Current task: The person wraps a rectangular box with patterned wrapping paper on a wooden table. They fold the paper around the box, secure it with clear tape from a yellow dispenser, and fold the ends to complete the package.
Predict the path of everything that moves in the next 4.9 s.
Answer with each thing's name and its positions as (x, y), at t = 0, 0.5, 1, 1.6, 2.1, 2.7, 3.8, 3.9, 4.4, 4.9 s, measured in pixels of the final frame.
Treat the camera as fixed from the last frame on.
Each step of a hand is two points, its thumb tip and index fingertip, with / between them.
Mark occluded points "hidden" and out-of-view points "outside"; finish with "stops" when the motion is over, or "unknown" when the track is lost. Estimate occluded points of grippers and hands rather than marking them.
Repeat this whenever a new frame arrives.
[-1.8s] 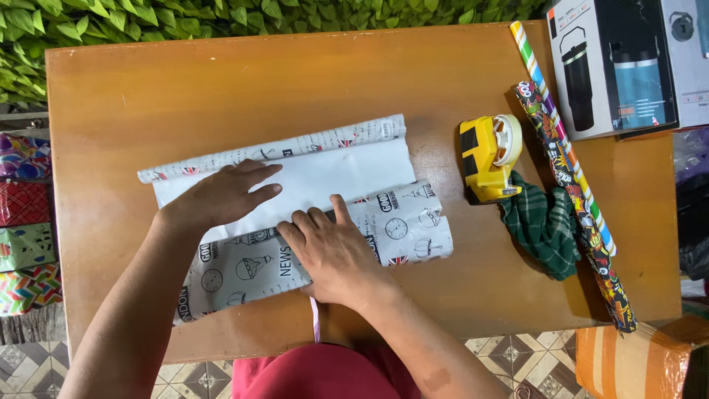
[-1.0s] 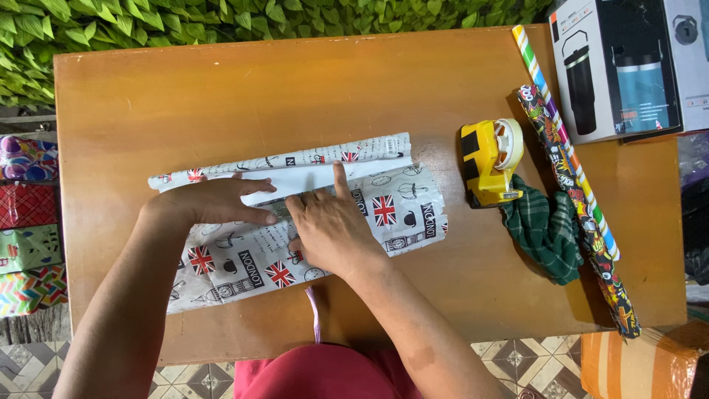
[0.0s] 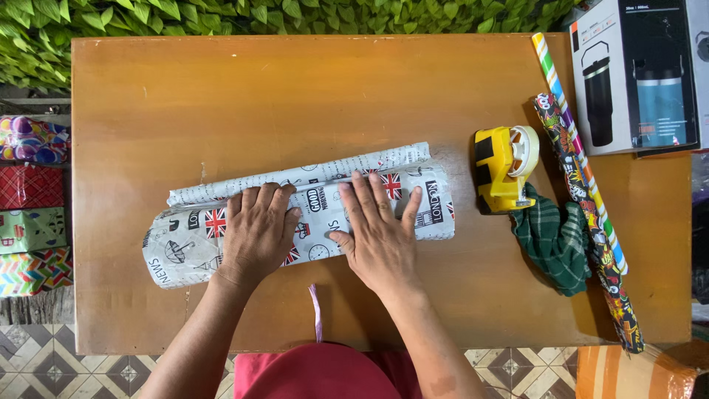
London-print wrapping paper: (301, 219) (298, 218) (299, 218) (301, 216) (311, 214) (297, 218) (296, 229) (293, 228) (316, 224) (310, 213)
left hand: (296, 210)/(288, 190) (274, 212)/(268, 185) (313, 251)/(299, 204) (292, 228)/(278, 185) (298, 227)/(283, 185) (293, 229)/(279, 185) (269, 272)/(249, 241) (277, 274)/(259, 240) (256, 191)/(253, 177) (261, 178)/(296, 165)
right hand: (328, 233)/(346, 182) (306, 225)/(312, 182) (309, 226)/(314, 184) (308, 228)/(314, 183) (317, 240)/(335, 185) (289, 260)/(297, 207) (333, 257)/(358, 208) (328, 259)/(354, 210) (297, 272)/(309, 225) (301, 250)/(310, 215)

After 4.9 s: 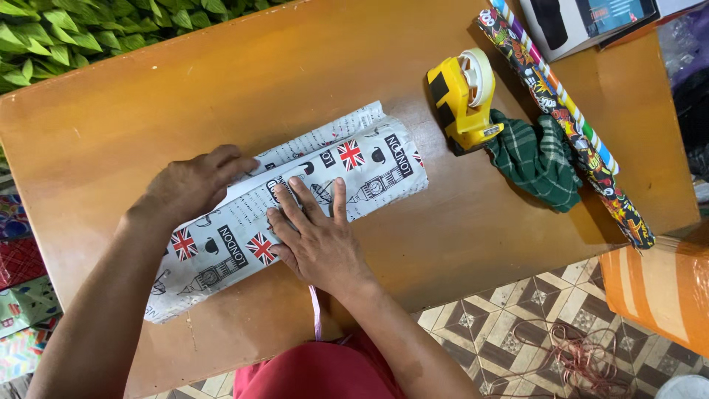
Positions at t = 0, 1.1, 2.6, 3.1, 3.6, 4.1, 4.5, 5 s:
London-print wrapping paper: (277, 211) (278, 224) (298, 258) (301, 265) (300, 263) (308, 261) stops
left hand: (220, 189)/(252, 167) (229, 216)/(227, 218) (219, 274)/(215, 259) (262, 316)/(227, 269) (280, 305)/(236, 261) (279, 303)/(244, 265) (314, 304)/(275, 248) (312, 297)/(282, 249)
right hand: (276, 250)/(275, 213) (280, 258)/(280, 224) (341, 236)/(329, 211) (347, 242)/(331, 223) (323, 293)/(338, 229) (327, 295)/(339, 234) (327, 293)/(340, 231) (325, 294)/(342, 225)

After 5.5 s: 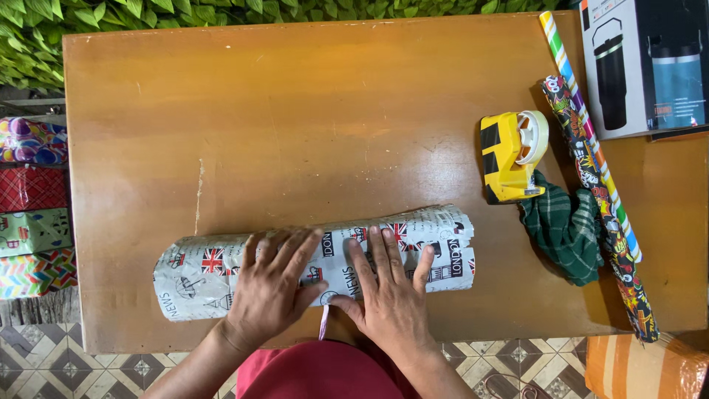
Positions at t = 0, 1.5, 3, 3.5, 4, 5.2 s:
London-print wrapping paper: (318, 264) (294, 183) (273, 164) (256, 167) (252, 167) (237, 167)
beverage cup box: hidden hidden (376, 120) (386, 135) (384, 125) (299, 139)
left hand: (327, 282)/(314, 228) (232, 219)/(238, 177) (308, 222)/(291, 179) (271, 218)/(255, 184) (268, 211)/(253, 174) (267, 213)/(252, 176)
right hand: (332, 301)/(357, 242) (287, 220)/(296, 186) (381, 181)/(375, 130) (379, 195)/(405, 147) (394, 185)/(414, 137) (287, 215)/(282, 167)

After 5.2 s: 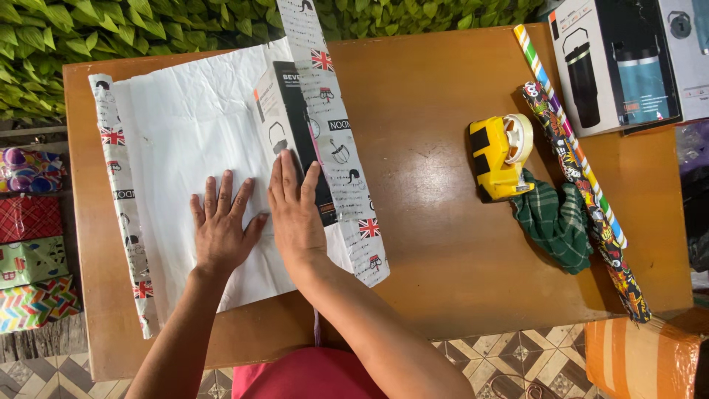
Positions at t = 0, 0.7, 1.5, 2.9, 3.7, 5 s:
London-print wrapping paper: (233, 172) (229, 182) (231, 182) (230, 181) (212, 197) (201, 205)
beverage cup box: (295, 142) (283, 162) (285, 162) (277, 161) (218, 191) hidden
left hand: (264, 216)/(248, 180) (246, 216)/(236, 183) (243, 214)/(234, 179) (284, 208)/(267, 169) (236, 232)/(212, 177) (233, 244)/(221, 201)
right hand: (285, 216)/(279, 170) (270, 202)/(272, 178) (280, 205)/(266, 172) (332, 204)/(351, 164) (246, 226)/(261, 172) (220, 221)/(202, 184)

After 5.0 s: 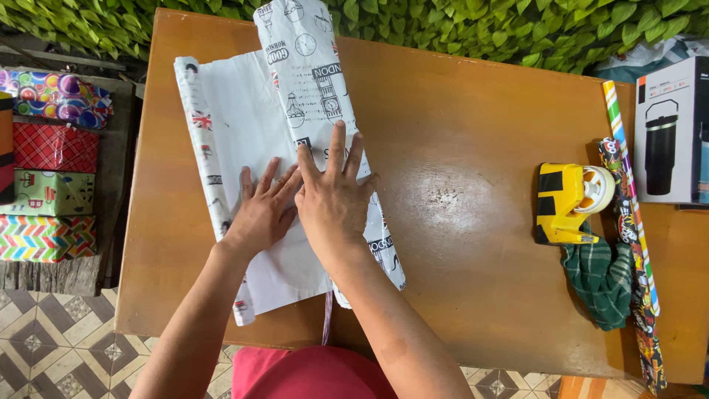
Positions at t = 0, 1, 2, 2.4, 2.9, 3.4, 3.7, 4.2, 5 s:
London-print wrapping paper: (286, 166) (291, 167) (310, 171) (303, 172) (290, 175) (284, 178) (277, 177) (275, 177) (286, 176)
left hand: (296, 211)/(299, 167) (299, 214)/(305, 176) (306, 214)/(296, 170) (286, 217)/(271, 173) (286, 228)/(280, 189) (278, 240)/(266, 183) (295, 240)/(261, 175) (300, 241)/(262, 175) (287, 236)/(261, 175)
right hand: (306, 186)/(304, 146) (312, 189)/(312, 140) (311, 195)/(304, 160) (306, 203)/(311, 172) (271, 210)/(251, 173) (294, 217)/(274, 191) (270, 206)/(255, 173) (294, 234)/(290, 190) (314, 215)/(345, 155)

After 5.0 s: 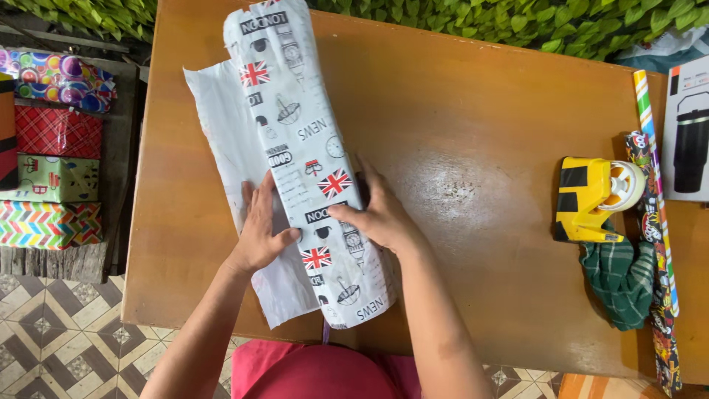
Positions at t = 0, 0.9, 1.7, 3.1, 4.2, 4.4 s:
London-print wrapping paper: (299, 172) (263, 165) (252, 170) (347, 224) (366, 180) (375, 200)
left hand: (300, 233)/(272, 171) (266, 234)/(230, 189) (217, 191)/(235, 173) (339, 261)/(326, 192) (377, 208)/(388, 177) (388, 230)/(411, 205)
right hand: (328, 213)/(360, 150) (266, 238)/(273, 167) (261, 236)/(257, 174) (361, 268)/(384, 216) (343, 278)/(326, 248) (362, 273)/(357, 257)

